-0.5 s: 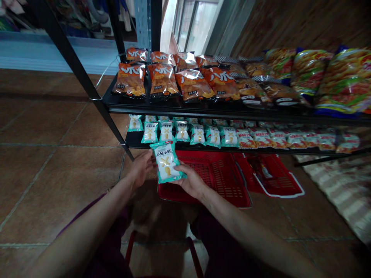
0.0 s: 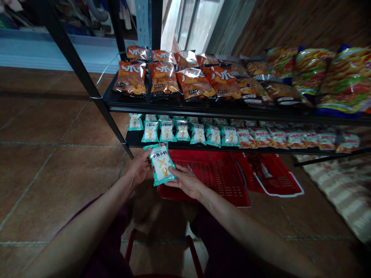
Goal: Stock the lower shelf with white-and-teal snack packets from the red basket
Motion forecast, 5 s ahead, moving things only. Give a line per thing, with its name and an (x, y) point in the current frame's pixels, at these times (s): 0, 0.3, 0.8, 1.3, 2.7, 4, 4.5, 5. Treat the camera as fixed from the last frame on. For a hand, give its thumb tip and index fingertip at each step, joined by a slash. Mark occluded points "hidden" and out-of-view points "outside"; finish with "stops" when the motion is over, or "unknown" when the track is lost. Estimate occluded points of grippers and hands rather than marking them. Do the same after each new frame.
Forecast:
white-and-teal snack packet: (161, 164) (158, 164) (156, 168) (159, 161) (147, 160) (137, 124) stops
left hand: (152, 148)/(154, 150) (150, 150)/(152, 150) (153, 151)/(152, 151) (157, 165)/(156, 160) (143, 153)/(142, 154) (133, 125)/(129, 114) unknown
right hand: (168, 168)/(167, 167) (166, 173)/(164, 170) (170, 161)/(166, 161) (167, 153)/(168, 152) (147, 164)/(150, 157) (138, 127)/(145, 119) (138, 129)/(143, 118) (135, 128)/(142, 124)

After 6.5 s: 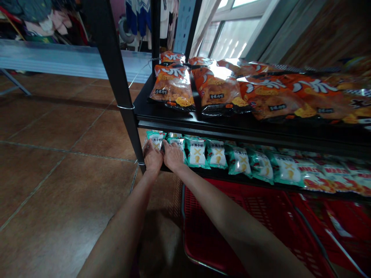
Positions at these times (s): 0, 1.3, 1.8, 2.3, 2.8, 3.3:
left hand: (155, 149)/(151, 139) (155, 147)/(150, 138) (181, 161)/(180, 151) (166, 159)/(161, 147) (154, 151)/(152, 143) (155, 149)/(153, 144)
right hand: (161, 149)/(163, 141) (168, 149)/(168, 141) (187, 161)/(183, 153) (179, 155)/(174, 147) (166, 153)/(162, 146) (166, 153)/(160, 150)

